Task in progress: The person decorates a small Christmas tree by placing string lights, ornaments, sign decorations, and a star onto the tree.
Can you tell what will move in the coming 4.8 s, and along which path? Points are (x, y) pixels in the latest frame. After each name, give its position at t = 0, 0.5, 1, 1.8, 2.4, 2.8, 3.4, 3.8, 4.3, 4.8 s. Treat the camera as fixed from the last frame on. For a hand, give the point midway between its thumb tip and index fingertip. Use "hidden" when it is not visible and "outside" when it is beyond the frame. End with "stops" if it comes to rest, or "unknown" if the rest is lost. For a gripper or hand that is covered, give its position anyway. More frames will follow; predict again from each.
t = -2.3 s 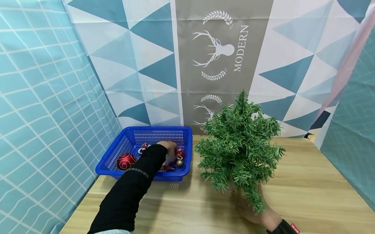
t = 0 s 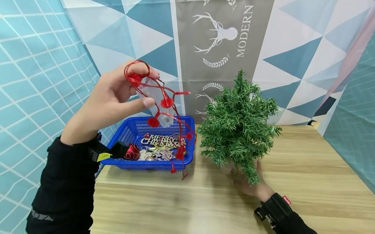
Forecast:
red string lights with clear battery box: (166, 112) (200, 177) (217, 199) (233, 207) (247, 222) (243, 228) (210, 216) (192, 220) (192, 219) (194, 216)
left hand: (151, 89) (188, 154) (210, 183) (207, 197) (169, 196) (227, 208) (175, 201) (162, 217) (133, 213) (140, 213)

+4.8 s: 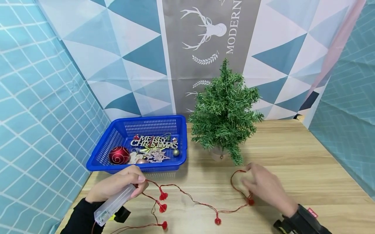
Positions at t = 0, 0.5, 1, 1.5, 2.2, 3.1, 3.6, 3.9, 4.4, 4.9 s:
red string lights with clear battery box: (183, 193) (183, 188) (199, 158) (202, 178) (211, 175) (228, 193) (227, 192) (221, 191) (215, 185) (231, 154)
left hand: (133, 188) (128, 188) (107, 183) (100, 180) (176, 179) (216, 196) (223, 172) (218, 159) (177, 128) (167, 109)
right hand: (240, 183) (255, 161) (309, 140) (320, 141) (262, 154) (222, 167) (220, 170) (219, 174) (239, 173) (256, 161)

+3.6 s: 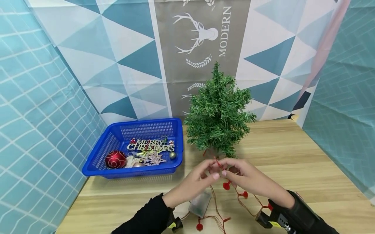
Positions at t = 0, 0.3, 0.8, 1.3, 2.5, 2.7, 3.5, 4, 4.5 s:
red string lights with clear battery box: (221, 191) (216, 190) (210, 185) (225, 154) (243, 152) (246, 149) (256, 168) (262, 168) (260, 173)
left hand: (218, 172) (212, 159) (172, 130) (162, 112) (191, 111) (186, 112) (213, 131) (202, 130) (197, 125)
right hand: (215, 170) (214, 174) (232, 172) (249, 160) (260, 149) (262, 141) (252, 120) (251, 123) (246, 131)

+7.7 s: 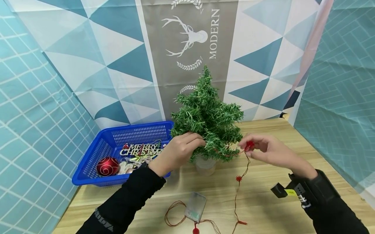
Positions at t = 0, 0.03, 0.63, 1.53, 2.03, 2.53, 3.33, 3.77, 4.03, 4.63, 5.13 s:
small green Christmas tree: (207, 122) (208, 121) (200, 121) (203, 122) (202, 122) (200, 122) (201, 119) (196, 120) (197, 121) stops
red string lights with clear battery box: (240, 177) (240, 176) (230, 167) (230, 174) (239, 164) (241, 168) (218, 176) (233, 184) (242, 161) (229, 160) (227, 155)
left hand: (198, 143) (197, 143) (184, 143) (186, 146) (176, 143) (193, 157) (215, 151) (207, 152) (201, 153) (199, 154) (193, 163)
right hand: (241, 149) (242, 147) (232, 129) (227, 142) (231, 133) (228, 141) (224, 169) (229, 185) (244, 168) (222, 117) (227, 110)

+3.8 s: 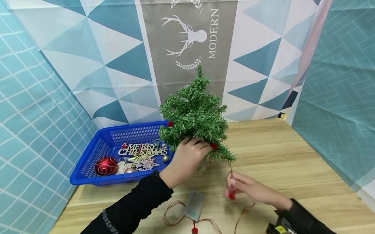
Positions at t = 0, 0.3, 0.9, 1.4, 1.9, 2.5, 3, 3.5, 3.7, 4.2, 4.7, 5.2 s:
small green Christmas tree: (195, 120) (195, 120) (194, 122) (195, 123) (205, 125) (201, 119) (199, 116) (197, 116) (199, 114) (196, 115) stops
red string lights with clear battery box: (231, 185) (240, 161) (227, 160) (225, 156) (232, 166) (220, 162) (223, 163) (217, 167) (212, 168) (211, 168) (210, 169) (213, 166)
left hand: (205, 152) (199, 153) (197, 154) (190, 163) (184, 159) (202, 159) (225, 120) (212, 129) (206, 130) (223, 120) (220, 121) (216, 124)
right hand: (227, 186) (242, 169) (220, 117) (225, 109) (233, 111) (227, 101) (233, 93) (225, 107) (225, 114) (228, 113) (228, 157) (245, 125)

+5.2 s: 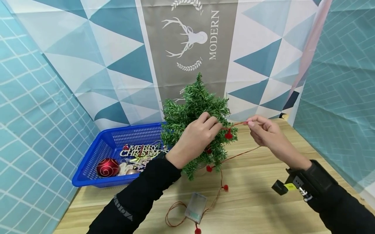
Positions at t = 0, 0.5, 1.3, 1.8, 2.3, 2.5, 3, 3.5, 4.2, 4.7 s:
red string lights with clear battery box: (213, 167) (211, 167) (211, 185) (209, 169) (206, 171) (207, 170) (234, 177) (242, 160) (240, 147) (240, 156)
left hand: (216, 126) (216, 127) (216, 127) (216, 126) (217, 127) (217, 126) (215, 127) (210, 127) (194, 138) (176, 132)
right hand: (245, 126) (227, 134) (210, 143) (213, 161) (201, 175) (201, 180) (256, 138) (244, 98) (232, 98) (230, 117)

